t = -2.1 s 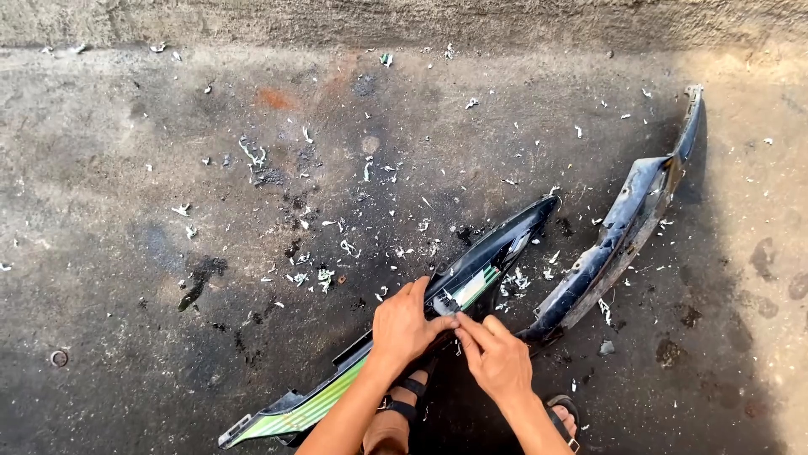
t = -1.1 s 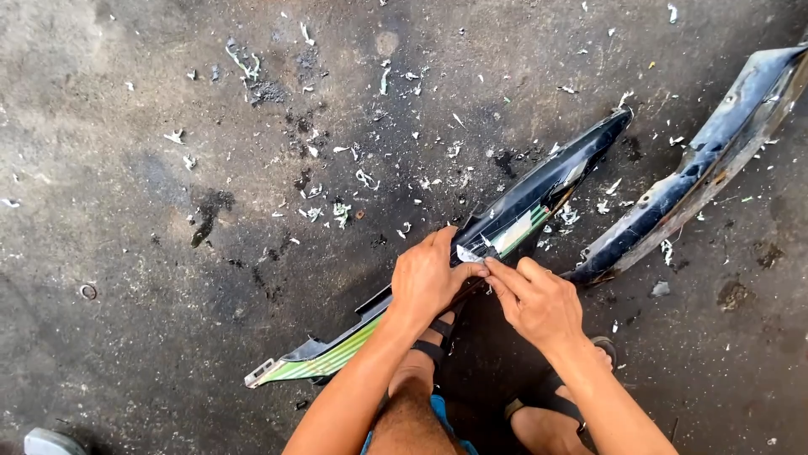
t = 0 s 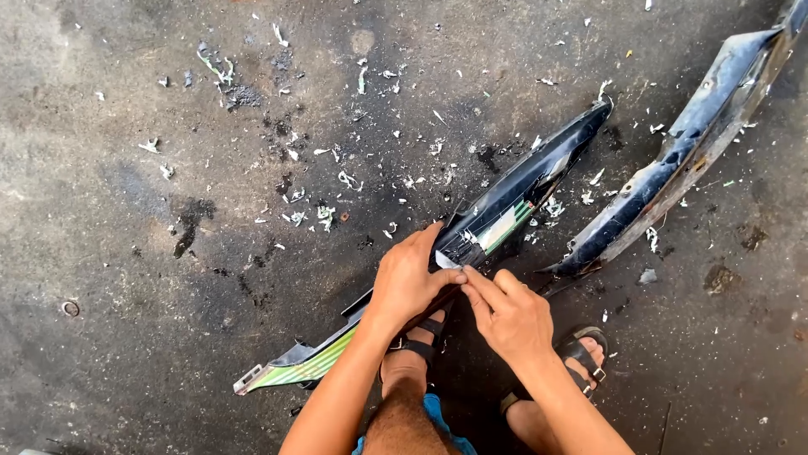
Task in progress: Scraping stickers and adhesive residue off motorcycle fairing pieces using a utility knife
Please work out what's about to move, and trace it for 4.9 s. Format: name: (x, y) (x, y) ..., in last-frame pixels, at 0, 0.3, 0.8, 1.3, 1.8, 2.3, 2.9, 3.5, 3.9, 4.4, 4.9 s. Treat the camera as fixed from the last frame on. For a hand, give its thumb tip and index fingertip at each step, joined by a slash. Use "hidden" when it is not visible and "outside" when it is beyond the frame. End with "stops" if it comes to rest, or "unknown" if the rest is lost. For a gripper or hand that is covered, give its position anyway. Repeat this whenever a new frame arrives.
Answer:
black fairing with green striped stickers: (432, 253) (434, 252) (434, 256) (438, 252) (431, 259) (414, 265) (418, 269) (421, 270) (426, 267) stops
red-handled utility knife: (456, 268) (463, 265) (475, 258) (480, 256) (487, 252) (459, 272) (453, 277) (453, 284) (460, 280) (451, 286) (472, 271)
left hand: (464, 277)/(436, 228) (468, 275)/(438, 229) (475, 269)/(433, 235) (485, 267)/(433, 238) (490, 262)/(433, 232) (456, 283)/(444, 211) (452, 290)/(437, 227) (456, 296)/(440, 228) (463, 288)/(438, 227) (454, 298)/(441, 228) (473, 281)/(434, 231)
right hand: (468, 284)/(467, 270) (472, 284)/(470, 268) (481, 277)/(480, 263) (485, 273)/(485, 260) (488, 268)/(489, 253) (466, 287)/(463, 274) (459, 292)/(458, 282) (463, 299)/(461, 288) (469, 294)/(469, 284) (462, 303)/(458, 290) (477, 289)/(478, 277)

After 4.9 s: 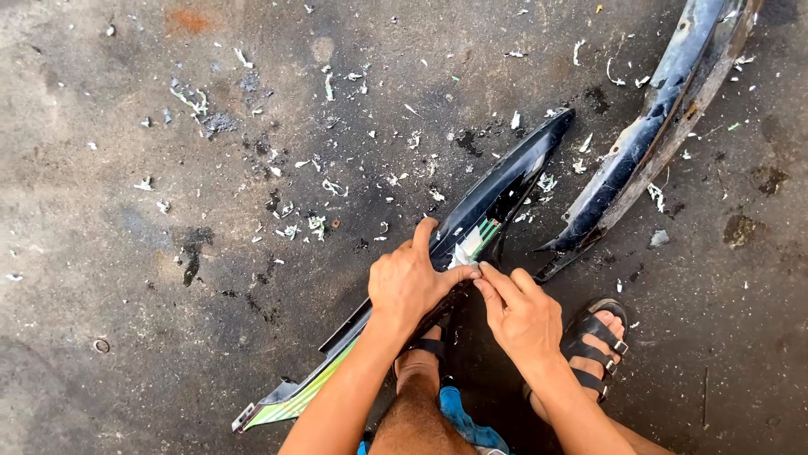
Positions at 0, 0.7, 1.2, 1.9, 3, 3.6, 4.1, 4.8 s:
black fairing with green striped stickers: (427, 265) (429, 269) (421, 271) (419, 281) (412, 266) stops
red-handled utility knife: (473, 264) (466, 270) (478, 258) (453, 275) (458, 257) (449, 271) (447, 276) (456, 263)
left hand: (475, 275)/(431, 229) (472, 280)/(439, 227) (481, 270)/(433, 233) (457, 289)/(425, 226) (454, 265)/(418, 224) (453, 279)/(418, 221) (453, 288)/(415, 217) (463, 273)/(411, 226)
right hand: (481, 283)/(480, 270) (477, 284)/(474, 273) (484, 277)/(483, 267) (467, 292)/(467, 274) (465, 277)/(463, 264) (457, 288)/(455, 277) (458, 290)/(454, 279) (466, 276)/(464, 266)

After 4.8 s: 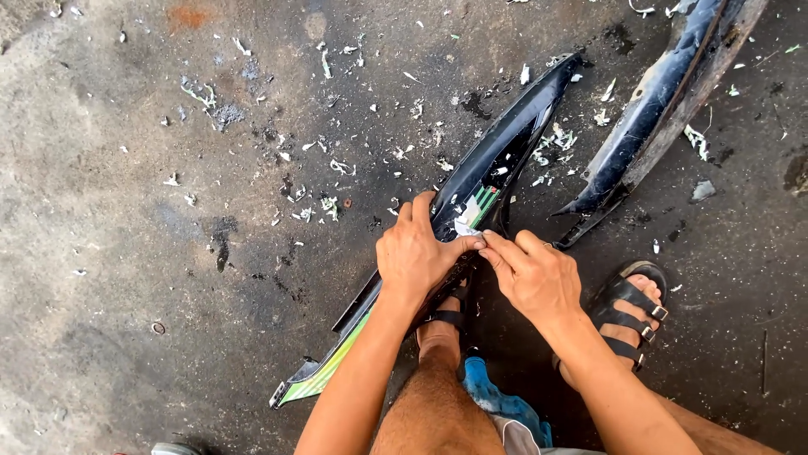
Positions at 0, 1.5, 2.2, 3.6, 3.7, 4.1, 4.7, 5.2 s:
red-handled utility knife: (476, 235) (496, 192) (508, 213) (466, 234) (467, 235) (470, 227) (490, 206) (470, 244)
left hand: (484, 245)/(430, 199) (513, 209)/(432, 211) (464, 248)/(425, 189) (471, 244)/(436, 188) (472, 244)/(436, 188) (477, 241)/(434, 189) (490, 223)/(429, 215) (466, 254)/(427, 196)
right hand: (486, 248)/(485, 237) (503, 207)/(504, 196) (508, 223)/(504, 203) (478, 247)/(474, 236) (479, 245)/(475, 235) (481, 243)/(479, 231) (493, 221)/(496, 208) (478, 257)/(477, 244)

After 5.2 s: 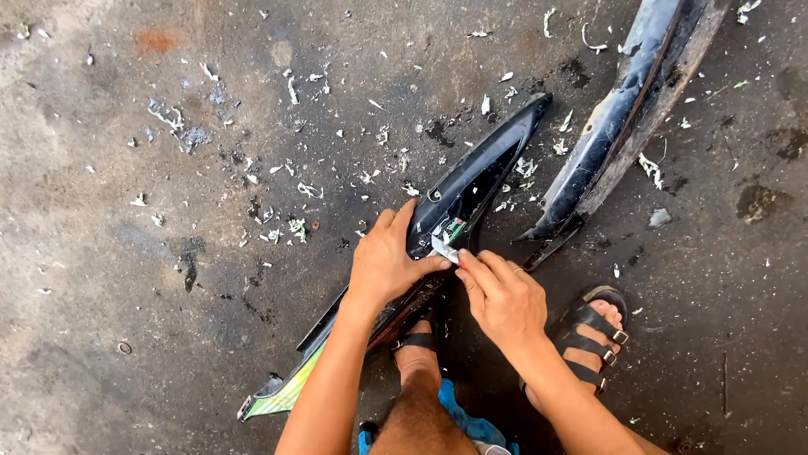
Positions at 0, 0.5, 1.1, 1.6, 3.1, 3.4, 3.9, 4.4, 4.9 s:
black fairing with green striped stickers: (410, 255) (400, 267) (400, 266) (402, 261) (407, 257) (410, 253) (403, 266) (387, 274) (387, 269)
red-handled utility knife: (453, 257) (439, 258) (445, 259) (450, 246) (461, 233) (453, 249) (423, 293) (411, 294) (410, 292)
left hand: (449, 266)/(412, 206) (436, 267)/(382, 214) (443, 268)/(413, 207) (451, 251)/(414, 206) (459, 245)/(412, 217) (454, 260)/(406, 193) (402, 316)/(388, 216) (409, 309)/(380, 232) (417, 303)/(386, 232)
right hand: (461, 270)/(460, 256) (450, 262)/(450, 250) (453, 270)/(452, 257) (459, 259)/(460, 248) (467, 247)/(470, 235) (462, 259)/(462, 247) (433, 303)/(431, 290) (419, 305)/(419, 292) (420, 303)/(418, 288)

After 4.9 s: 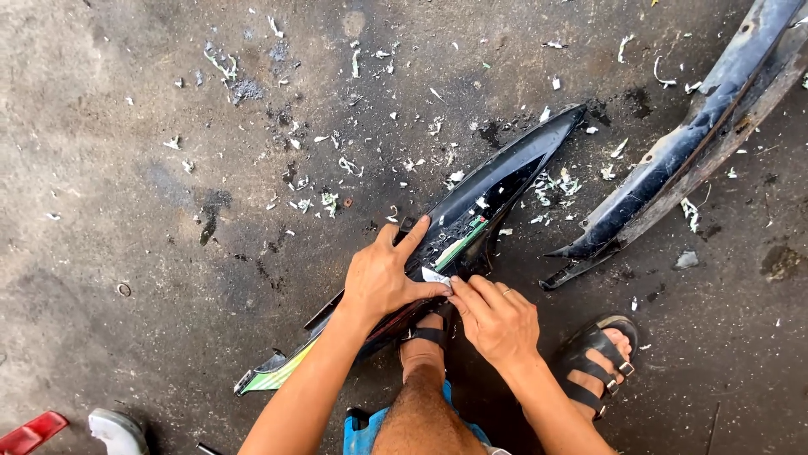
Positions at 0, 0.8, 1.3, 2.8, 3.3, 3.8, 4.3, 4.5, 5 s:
red-handled utility knife: (444, 282) (455, 277) (477, 265) (472, 260) (460, 276) (460, 280) (462, 274) (466, 271) (478, 253)
left hand: (448, 294)/(425, 218) (459, 287)/(421, 217) (458, 292)/(421, 216) (473, 271)/(425, 216) (463, 289)/(429, 215) (466, 291)/(429, 215) (466, 287)/(433, 218) (470, 283)/(435, 216) (478, 264)/(432, 212)
right hand: (454, 295)/(453, 279) (464, 287)/(465, 275) (479, 281)/(479, 267) (477, 274)/(481, 261) (465, 289)/(468, 277) (467, 290)/(469, 278) (470, 284)/(471, 273) (473, 282)/(475, 272) (482, 266)/(486, 255)

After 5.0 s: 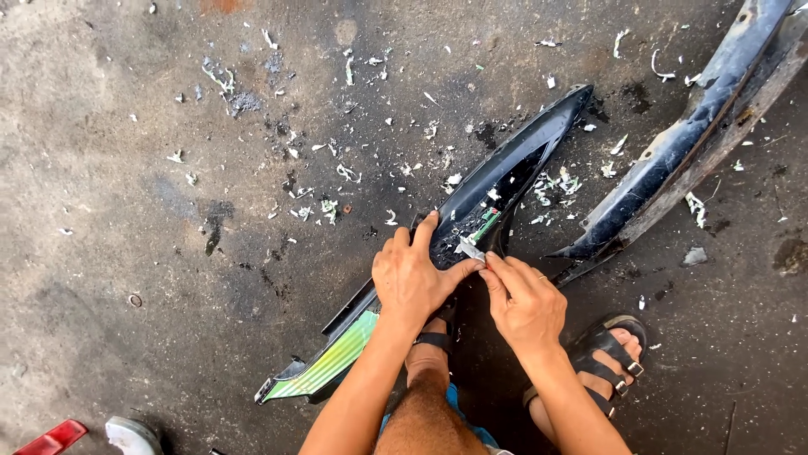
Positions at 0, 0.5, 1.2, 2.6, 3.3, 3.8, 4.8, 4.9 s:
red-handled utility knife: (480, 257) (475, 273) (464, 278) (488, 239) (490, 211) (499, 226) (470, 264) (469, 267)
left hand: (480, 267)/(434, 217) (476, 287)/(449, 197) (463, 291)/(421, 223) (492, 252)/(420, 237) (492, 222)/(420, 214) (470, 275)/(426, 194) (472, 272)/(430, 201) (468, 277)/(432, 202)
right hand: (484, 269)/(489, 258) (482, 284)/(484, 273) (473, 289)/(471, 279) (491, 251)/(495, 243) (498, 215)/(500, 210) (508, 239)/(511, 230) (478, 274)/(480, 265) (476, 277)/(477, 269)

